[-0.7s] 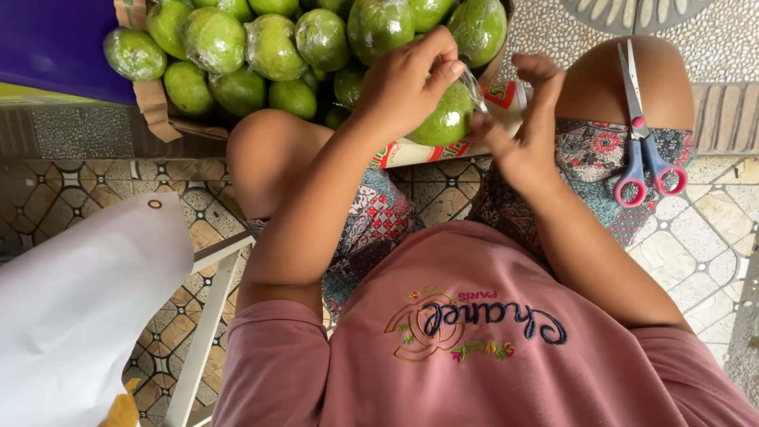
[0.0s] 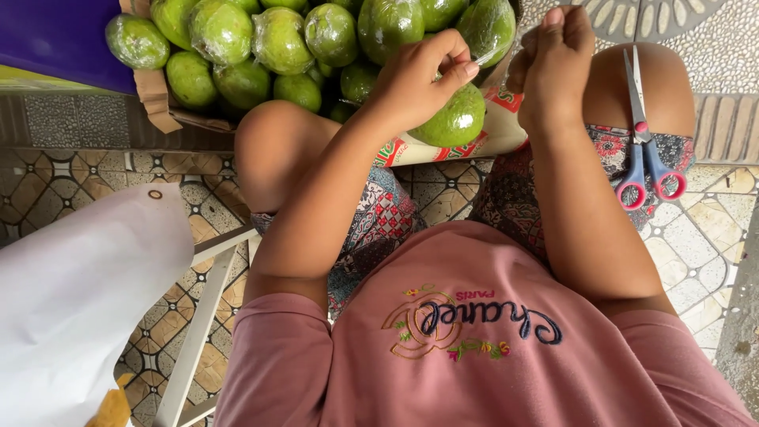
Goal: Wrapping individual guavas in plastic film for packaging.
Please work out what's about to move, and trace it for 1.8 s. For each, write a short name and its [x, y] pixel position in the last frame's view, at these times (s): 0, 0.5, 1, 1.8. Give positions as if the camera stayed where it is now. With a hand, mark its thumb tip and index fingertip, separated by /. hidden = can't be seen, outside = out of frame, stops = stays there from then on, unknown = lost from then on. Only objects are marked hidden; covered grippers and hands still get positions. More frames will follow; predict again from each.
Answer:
green guava: [449, 115] [444, 115] [434, 115] [447, 117]
roll of plastic film with red and cream label: [453, 144] [446, 145] [427, 144] [425, 144]
left hand: [471, 73]/[463, 70] [463, 71]/[459, 75] [454, 67]/[458, 67] [394, 130]/[407, 112]
right hand: [558, 12]/[546, 25] [530, 45]/[529, 21] [425, 141]/[436, 85] [452, 129]/[466, 78]

